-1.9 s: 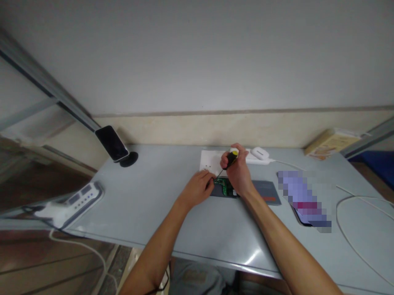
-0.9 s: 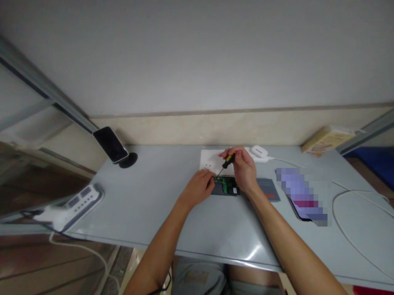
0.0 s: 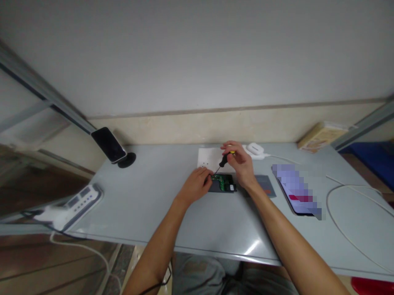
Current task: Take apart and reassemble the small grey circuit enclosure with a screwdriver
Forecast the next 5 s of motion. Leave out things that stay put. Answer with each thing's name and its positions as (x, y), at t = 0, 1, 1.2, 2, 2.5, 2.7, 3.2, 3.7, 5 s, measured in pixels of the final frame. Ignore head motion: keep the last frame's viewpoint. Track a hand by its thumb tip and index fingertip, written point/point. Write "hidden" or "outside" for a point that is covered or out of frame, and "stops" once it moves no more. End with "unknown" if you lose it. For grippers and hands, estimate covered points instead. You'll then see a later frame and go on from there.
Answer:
right hand: (227, 153)/(224, 153) (229, 151)/(225, 147) (226, 154)/(223, 152) (224, 154)/(222, 148) (225, 154)/(227, 144) (223, 155)/(224, 146) stops

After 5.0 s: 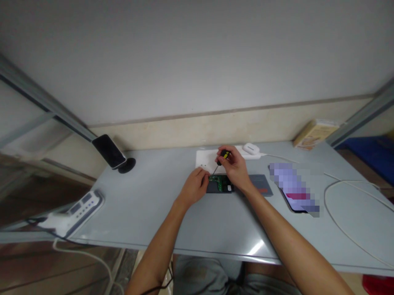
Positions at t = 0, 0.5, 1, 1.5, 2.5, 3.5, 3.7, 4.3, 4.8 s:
black and yellow screwdriver: (220, 161) (229, 155) (230, 170) (231, 182) (244, 195) (246, 196) stops
green circuit board: (222, 183) (222, 181) (222, 181) (220, 181) (231, 209) stops
left hand: (208, 175)/(212, 177) (210, 173)/(211, 174) (218, 163)/(217, 164) (213, 193)/(213, 175) (210, 191)/(210, 173) (206, 186)/(208, 174) (206, 188)/(207, 174) (208, 190)/(208, 174) (209, 190)/(208, 174)
right hand: (218, 156)/(219, 149) (231, 148)/(235, 141) (249, 176)/(245, 167) (233, 191)/(224, 178) (246, 195)/(239, 185) (248, 198)/(240, 187) (248, 198)/(241, 186) stops

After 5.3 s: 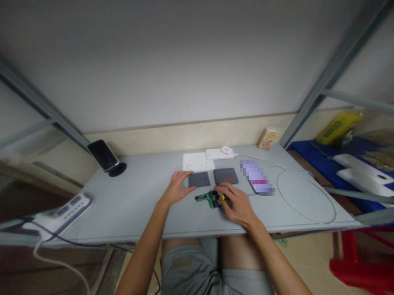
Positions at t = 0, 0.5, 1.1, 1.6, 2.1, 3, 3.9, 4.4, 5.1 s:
black and yellow screwdriver: (224, 199) (221, 201) (220, 202) (211, 183) (210, 181) (207, 186) (219, 160) (221, 159) (225, 160)
green circuit board: (210, 198) (210, 198) (208, 199) (203, 180) (202, 180) (200, 181) (204, 179) stops
left hand: (195, 187)/(194, 172) (195, 187)/(193, 172) (195, 188)/(194, 172) (194, 190)/(192, 170) (194, 190)/(192, 171) (193, 190)/(191, 170) (200, 187)/(199, 172) (211, 188)/(211, 171) (210, 186)/(209, 171)
right hand: (221, 197)/(214, 188) (213, 208)/(210, 191) (214, 207)/(210, 193) (207, 186)/(206, 180) (204, 185)/(204, 180) (203, 187)/(203, 182) (216, 156)/(215, 160) (222, 153)/(220, 159) (230, 150)/(226, 158)

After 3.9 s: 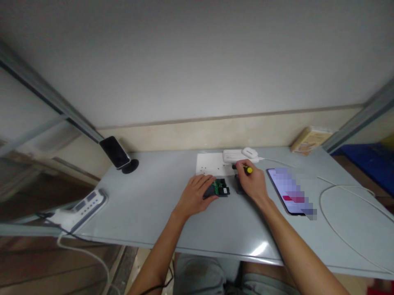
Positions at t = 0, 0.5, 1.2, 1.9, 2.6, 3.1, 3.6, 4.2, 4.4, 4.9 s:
black and yellow screwdriver: (240, 168) (242, 167) (249, 169) (243, 172) (240, 170) (237, 172) (233, 173) (232, 173) (231, 172) (223, 169)
left hand: (214, 197)/(214, 179) (227, 199)/(229, 179) (226, 197)/(226, 179) (216, 179)/(217, 179) (216, 181)/(217, 180) (222, 187)/(223, 182) (226, 201)/(225, 181) (226, 199)/(225, 182) stops
right hand: (236, 162)/(234, 167) (245, 160)/(241, 166) (257, 158)/(249, 167) (250, 159)/(244, 169) (243, 162)/(244, 164) (237, 169)/(236, 162) (232, 171)/(231, 165) (230, 171)/(229, 165) (228, 171)/(227, 165) (219, 169)/(219, 169)

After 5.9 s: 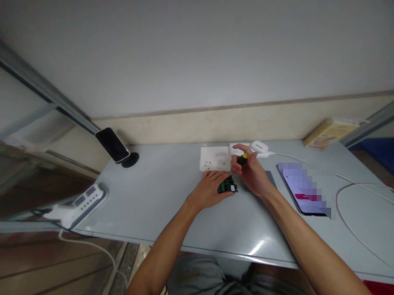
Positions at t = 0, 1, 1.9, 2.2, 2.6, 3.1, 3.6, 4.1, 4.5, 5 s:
right hand: (247, 152)/(236, 155) (253, 149)/(241, 163) (252, 148)/(242, 157) (245, 156)/(246, 159) (243, 158)/(245, 159) (247, 156)/(250, 160) (248, 156)/(249, 162) (246, 156)/(249, 161) (248, 156)/(245, 162) (243, 160)/(240, 161)

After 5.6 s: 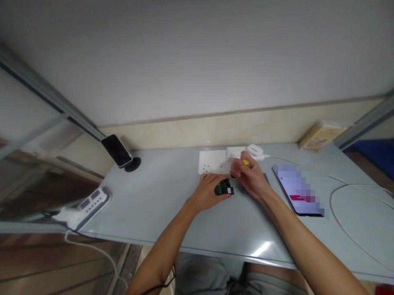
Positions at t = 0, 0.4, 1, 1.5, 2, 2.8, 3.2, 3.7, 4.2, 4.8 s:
black and yellow screwdriver: (238, 170) (236, 169) (238, 167) (241, 164) (236, 167) (250, 164) (241, 163) (240, 162) (239, 165) (234, 161)
left hand: (231, 196)/(229, 180) (232, 200)/(229, 179) (233, 198)/(230, 178) (232, 196)/(229, 178) (233, 196)/(230, 178) (232, 194)/(226, 183) (216, 175)/(219, 173) (211, 172)/(213, 170) (213, 174)/(215, 173) (211, 170)/(213, 169)
right hand: (239, 160)/(241, 163) (237, 162)/(238, 164) (246, 158)/(236, 165) (251, 152)/(239, 159) (245, 156)/(236, 160) (253, 149)/(254, 158) (239, 153)/(241, 159) (242, 153)/(242, 159) (241, 153)/(242, 161) (240, 157)/(238, 153)

